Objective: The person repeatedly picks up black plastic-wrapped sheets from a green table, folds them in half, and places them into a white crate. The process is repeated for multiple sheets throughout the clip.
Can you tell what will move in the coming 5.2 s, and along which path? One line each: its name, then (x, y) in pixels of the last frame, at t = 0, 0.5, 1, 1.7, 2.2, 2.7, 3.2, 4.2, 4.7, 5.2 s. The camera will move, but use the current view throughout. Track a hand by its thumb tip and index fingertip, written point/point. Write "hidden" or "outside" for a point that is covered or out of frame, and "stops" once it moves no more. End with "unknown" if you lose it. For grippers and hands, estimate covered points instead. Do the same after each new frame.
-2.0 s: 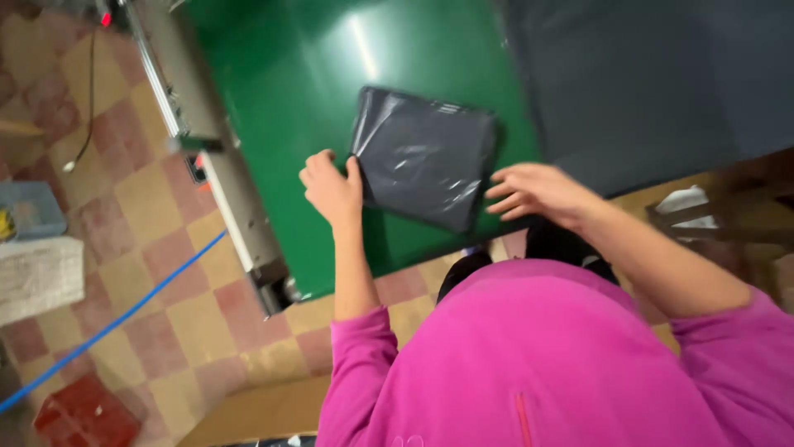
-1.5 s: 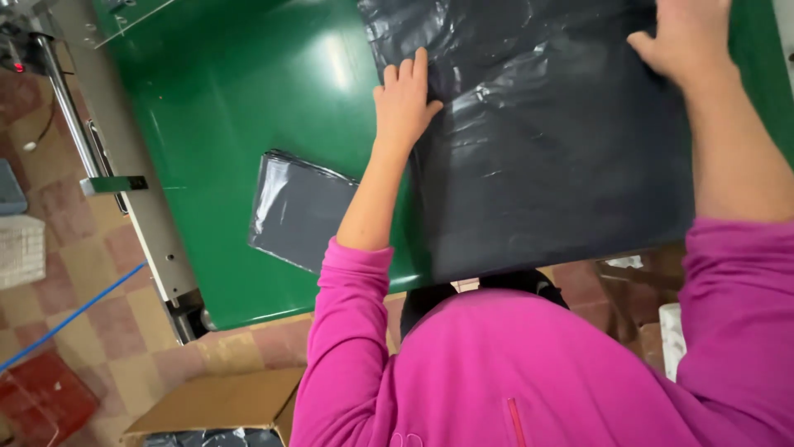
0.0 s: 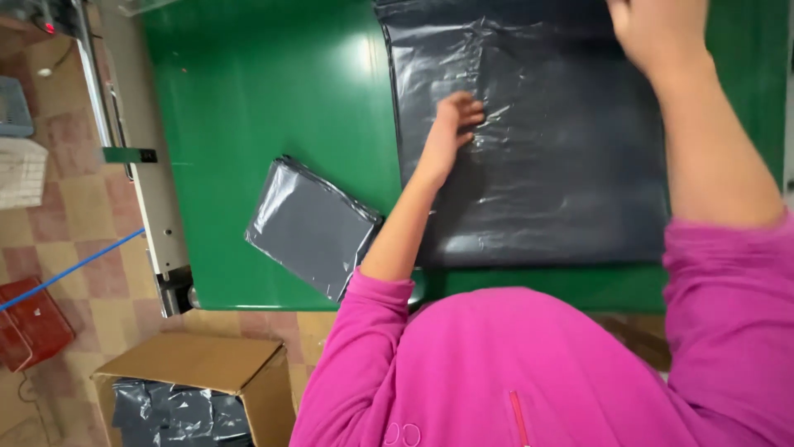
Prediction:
black plastic sheet bundle: (313, 227) (313, 227) (313, 227) (313, 227) (313, 227) (334, 226) (327, 293) outside outside hidden
large black plastic sheet bundle: (527, 130) (506, 197) (530, 216) (559, 218) (293, 252) (268, 237) (328, 330) outside outside outside
left hand: (448, 99)/(450, 86) (389, 160)/(378, 140) (483, 273)/(479, 262) (518, 160)/(510, 150) (260, 230)/(242, 218) (286, 187)/(252, 166) (290, 302)/(291, 294) outside outside outside
right hand: (623, 33)/(636, 23) (587, 252)/(575, 243) (483, 287)/(479, 260) (594, 263)/(583, 262) (418, 235)/(433, 213) (366, 224)/(391, 202) (372, 305)/(400, 258) outside outside unknown

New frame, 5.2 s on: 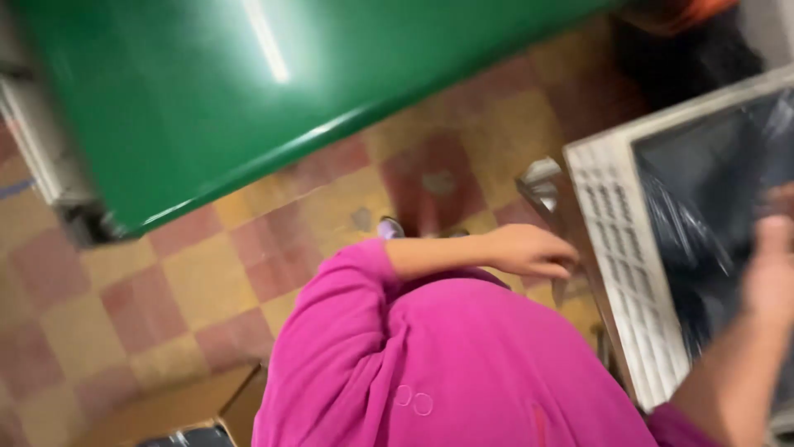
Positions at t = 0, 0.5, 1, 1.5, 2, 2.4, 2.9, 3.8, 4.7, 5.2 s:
black plastic sheet bundle: hidden hidden (264, 33) (232, 38) (247, 4) (268, 7) outside (272, 9) (248, 6) (236, 11)
left hand: (561, 277)/(572, 260) (296, 160)/(309, 164) (268, 159)/(288, 157) (161, 74)/(173, 69) (135, 57)/(103, 50) (160, 114)/(153, 120) (158, 47)/(135, 31) outside outside (186, 78)/(158, 47)

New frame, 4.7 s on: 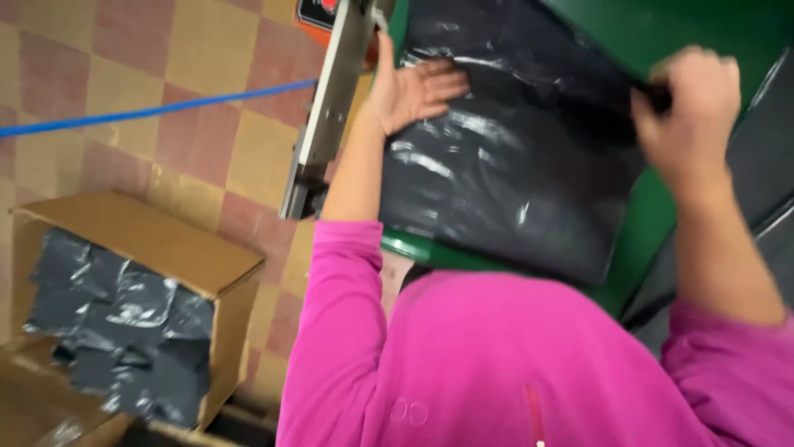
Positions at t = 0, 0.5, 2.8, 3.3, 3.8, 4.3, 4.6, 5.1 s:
black plastic sheet bundle: (515, 143) (518, 185) (487, 116) stops
large black plastic sheet bundle: (763, 211) (763, 211) (765, 144) outside outside (792, 244) (790, 236) outside
left hand: (383, 34)/(451, 61) (415, 188)/(406, 145) (664, 4)/outside (645, 15)/(679, 48) (640, 124)/(619, 79) (714, 234)/(669, 231) (764, 140)/(694, 162) (789, 230)/outside
right hand: (643, 102)/(657, 94) (559, 258)/(556, 249) outside unknown

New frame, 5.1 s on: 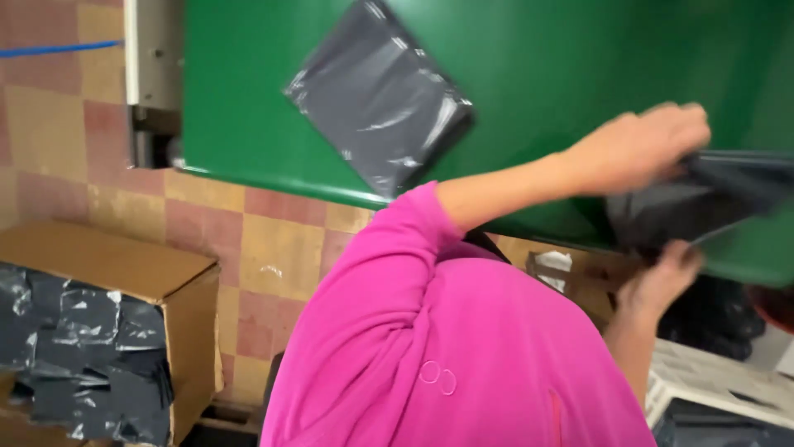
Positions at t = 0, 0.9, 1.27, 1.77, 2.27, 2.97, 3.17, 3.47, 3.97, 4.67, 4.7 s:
black plastic sheet bundle: (378, 99) (470, 129) (632, 243) hidden hidden hidden hidden hidden hidden hidden hidden
large black plastic sheet bundle: (689, 199) (494, 117) (632, 221) hidden hidden hidden hidden hidden hidden hidden hidden
black plastic sheet bundle: hidden hidden hidden hidden hidden hidden outside outside outside (464, 46) (476, 33)
large black plastic sheet bundle: hidden hidden hidden hidden hidden hidden hidden outside outside (778, 82) outside
left hand: (676, 156)/(686, 130) (459, 64)/(453, 28) (620, 217)/(634, 188) (405, 135)/(391, 120) outside outside (327, 61)/(329, 64) (405, 162)/(409, 186) (360, 162)/(387, 159) outside outside
right hand: (680, 232)/(687, 219) (516, 137)/(599, 88) (626, 260)/(673, 233) unknown

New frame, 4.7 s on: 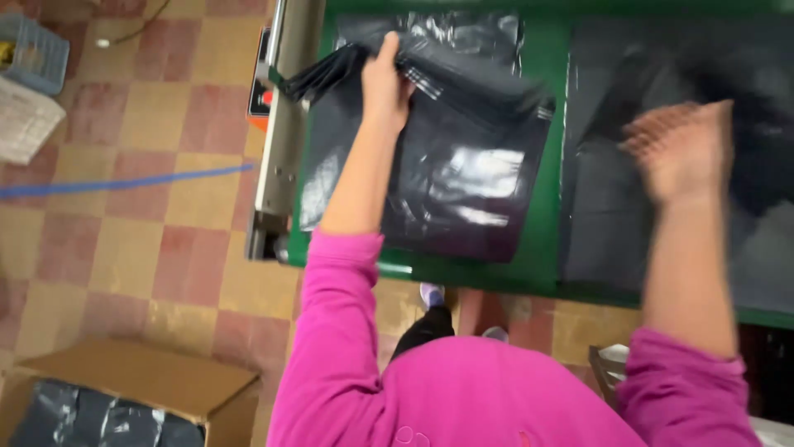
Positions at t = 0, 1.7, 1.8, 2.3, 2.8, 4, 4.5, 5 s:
black plastic sheet bundle: (422, 143) (445, 114) (439, 120) (425, 138) (453, 169) (384, 123) stops
large black plastic sheet bundle: (682, 155) (581, 177) (581, 177) (581, 177) (581, 177) (599, 102) (623, 46) (623, 48)
left hand: (391, 39)/(399, 41) (362, 58)/(415, 73) (323, 65)/(385, 74) (342, 198)/(337, 160) (399, 216)/(406, 206) (495, 62)/(501, 19) outside (526, 63)/(535, 67)

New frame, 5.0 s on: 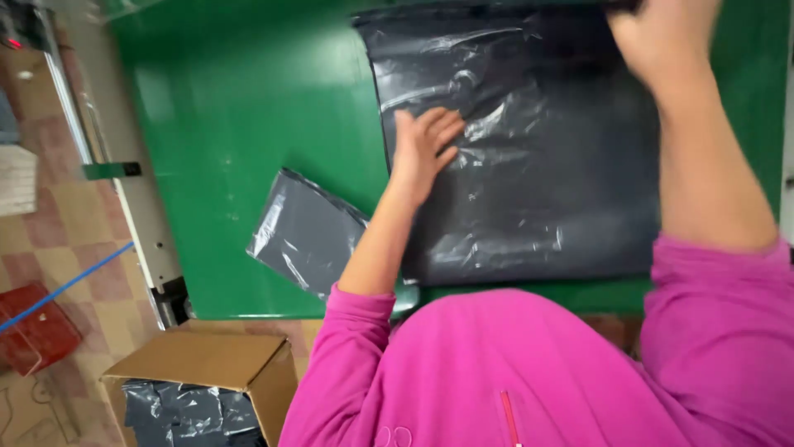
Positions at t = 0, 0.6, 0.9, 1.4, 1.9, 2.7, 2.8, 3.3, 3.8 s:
black plastic sheet bundle: (316, 236) (316, 236) (316, 236) (316, 236) (316, 236) (371, 219) (365, 226) (539, 417) outside
large black plastic sheet bundle: (521, 143) (515, 207) (513, 213) (580, 213) (586, 251) (348, 228) (345, 240) outside outside
left hand: (432, 125)/(451, 108) (437, 244)/(416, 203) (451, 276)/(446, 270) (528, 141)/(529, 169) (544, 221)/(540, 208) (346, 163)/(317, 140) (344, 172)/(326, 153) (529, 429)/(547, 435) outside

